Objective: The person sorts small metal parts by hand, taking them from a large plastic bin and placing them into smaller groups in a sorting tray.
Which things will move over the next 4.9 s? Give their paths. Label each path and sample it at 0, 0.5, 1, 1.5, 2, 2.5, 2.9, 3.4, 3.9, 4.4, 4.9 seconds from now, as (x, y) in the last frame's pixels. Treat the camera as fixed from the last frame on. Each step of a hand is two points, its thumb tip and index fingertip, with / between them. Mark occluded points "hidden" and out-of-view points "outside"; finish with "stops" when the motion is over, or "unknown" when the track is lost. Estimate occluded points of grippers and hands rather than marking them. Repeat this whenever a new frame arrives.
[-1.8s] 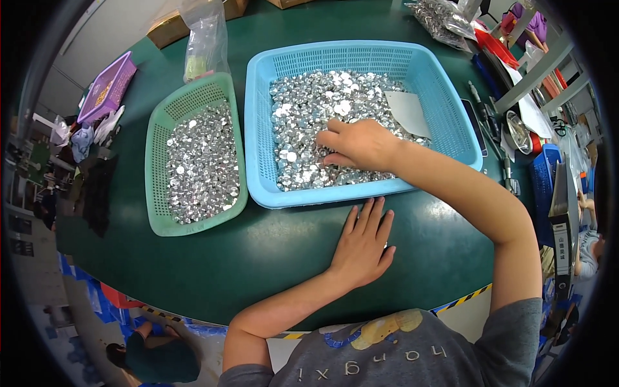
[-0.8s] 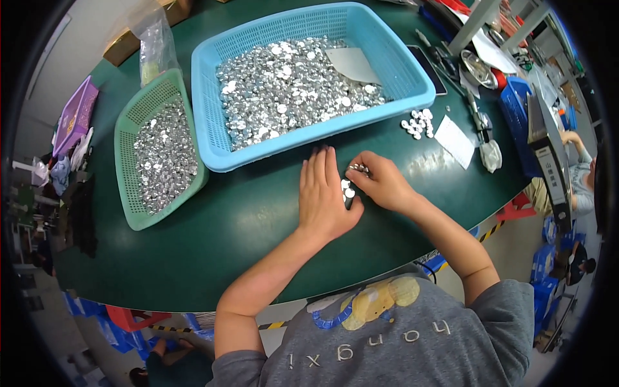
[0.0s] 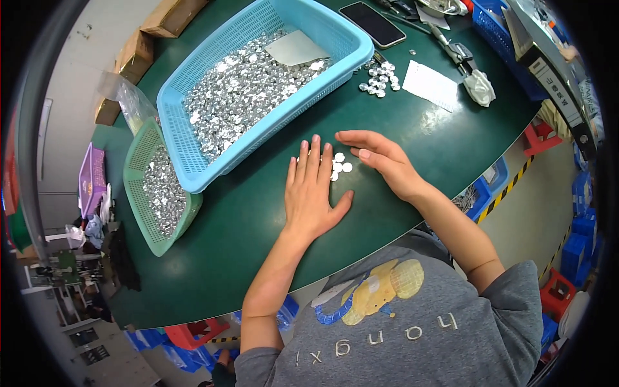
handful of silver metal discs: (338, 165) (325, 172) (316, 182) (317, 181) (318, 180) (321, 181) (324, 186) (330, 189) stops
left hand: (345, 195)/(325, 147) (340, 215)/(322, 168) (318, 223)/(290, 184) (307, 220)/(301, 211) (318, 213)/(319, 195) (297, 183)/(295, 164) (296, 172)/(300, 160) (302, 186)/(309, 173) (291, 160)/(295, 155) (320, 176)/(326, 167) (330, 183)/(344, 179)
right hand: (360, 155)/(342, 138) (357, 168)/(343, 154) (353, 174)/(339, 162) (350, 184)/(340, 173) (349, 196)/(339, 186) (344, 168)/(335, 160) (331, 149)/(316, 151) (352, 165)/(332, 162) (355, 167)/(339, 163) (348, 181)/(339, 169) (347, 187)/(338, 172)

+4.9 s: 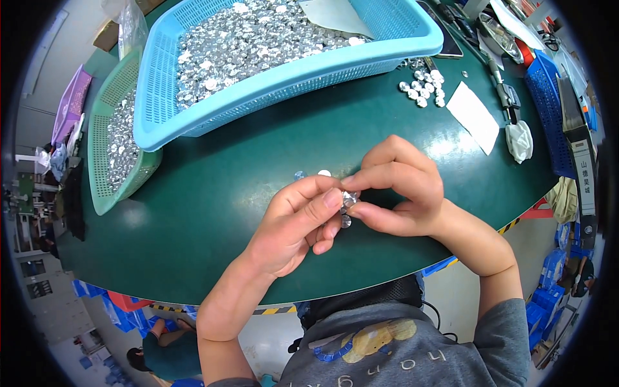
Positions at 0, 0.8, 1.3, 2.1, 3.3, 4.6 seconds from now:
left hand: (331, 192)/(348, 191) (335, 191)/(347, 206) (330, 188)/(341, 207) (307, 178)/(320, 177) (338, 197)/(346, 210) (338, 197)/(358, 200)
right hand: (352, 205)/(350, 182) (349, 215)/(356, 191) (350, 216)/(354, 191) (365, 207)/(363, 193) (363, 214)/(369, 195) (359, 207)/(356, 188)

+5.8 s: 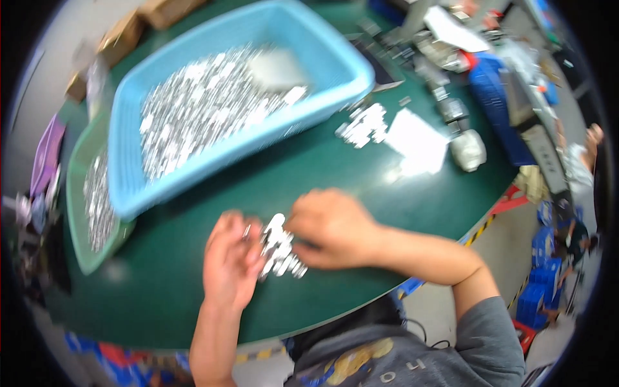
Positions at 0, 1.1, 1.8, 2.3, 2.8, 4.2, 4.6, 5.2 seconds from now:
silver metal disc: hidden (290, 236) (290, 250) (296, 252) (296, 254) hidden hidden hidden
left hand: (231, 230)/(234, 229) (269, 234)/(284, 231) (275, 246)/(293, 244) (279, 247)/(293, 252) (276, 248)/(284, 256) (288, 254)/(303, 250) (289, 254)/(295, 258) (230, 226)/(239, 222)
right hand: (297, 247)/(288, 234) (298, 240)/(296, 227) (299, 252)/(293, 239) (305, 256)/(297, 239) (304, 255)/(300, 244) (303, 262)/(303, 249) (305, 265)/(303, 250) (296, 265)/(298, 255)

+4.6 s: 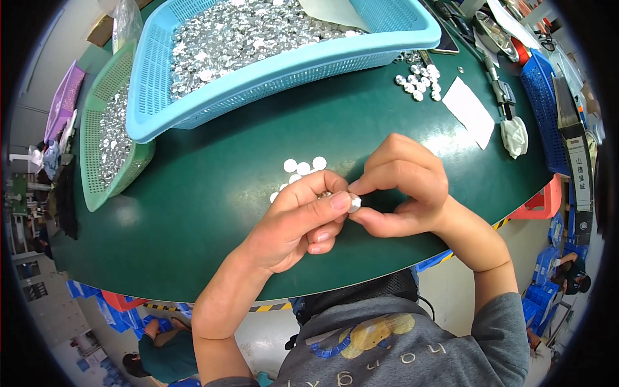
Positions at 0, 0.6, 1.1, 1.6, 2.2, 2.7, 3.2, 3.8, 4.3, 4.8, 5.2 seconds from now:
silver metal disc: hidden (323, 206) (322, 207) (343, 192) (346, 195) (347, 196) hidden hidden hidden hidden hidden
left hand: (343, 192)/(345, 200) (275, 153)/(286, 149) (288, 156)/(301, 159) (332, 185)/(349, 187) (336, 186)/(342, 190) (338, 189)/(339, 195) (272, 151)/(279, 150) (326, 179)/(343, 176) (334, 181)/(348, 184) unknown
right hand: (356, 209)/(361, 190) (337, 212)/(343, 200) (330, 210)/(330, 198) (349, 193)/(354, 176) (347, 200)/(355, 179) (348, 200)/(357, 184) (334, 198)/(329, 188) (346, 191)/(347, 172) (346, 196)/(348, 172) (345, 202)/(348, 176) (347, 202)/(351, 178)

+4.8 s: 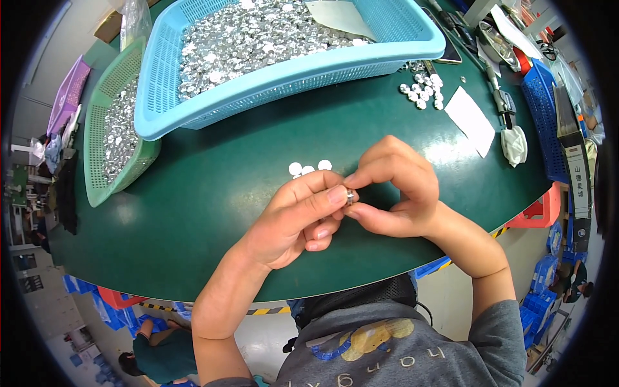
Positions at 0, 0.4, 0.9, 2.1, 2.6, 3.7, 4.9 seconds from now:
silver metal disc: hidden hidden hidden hidden hidden (321, 177) (376, 126)
right hand: (349, 206)/(353, 181) (352, 206)/(356, 183) (355, 204)/(358, 182) (346, 191)/(346, 169) (346, 200)/(348, 172) (336, 188)/(332, 170) (384, 127)/(389, 120)

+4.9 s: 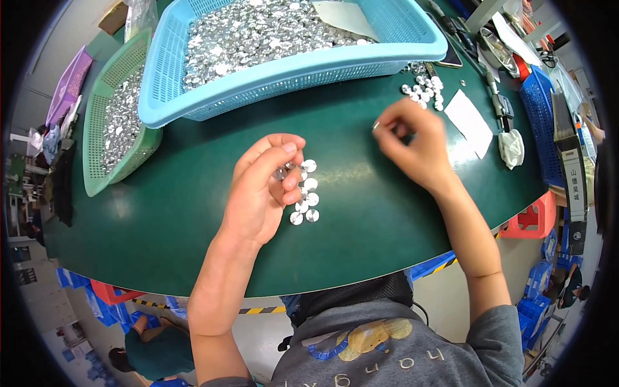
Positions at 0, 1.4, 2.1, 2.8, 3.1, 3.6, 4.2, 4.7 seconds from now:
silver metal disc: hidden (343, 172) (341, 171) (345, 185) (348, 186) hidden hidden hidden
silver metal disc: hidden hidden hidden hidden hidden hidden (325, 169) (339, 171)
left hand: (290, 145)/(299, 145) (336, 169)/(334, 181) (327, 168)/(328, 181) (330, 173)/(343, 183) (328, 172)/(337, 187) (291, 149)/(296, 155) (291, 150)/(300, 148) (326, 167)/(342, 170)
right hand: (385, 127)/(390, 120) (355, 175)/(352, 168) (362, 172)/(354, 156) (352, 190)/(354, 170) (353, 193)/(357, 172) (346, 178)/(338, 159) (332, 177)/(326, 159) (345, 180)/(338, 154)

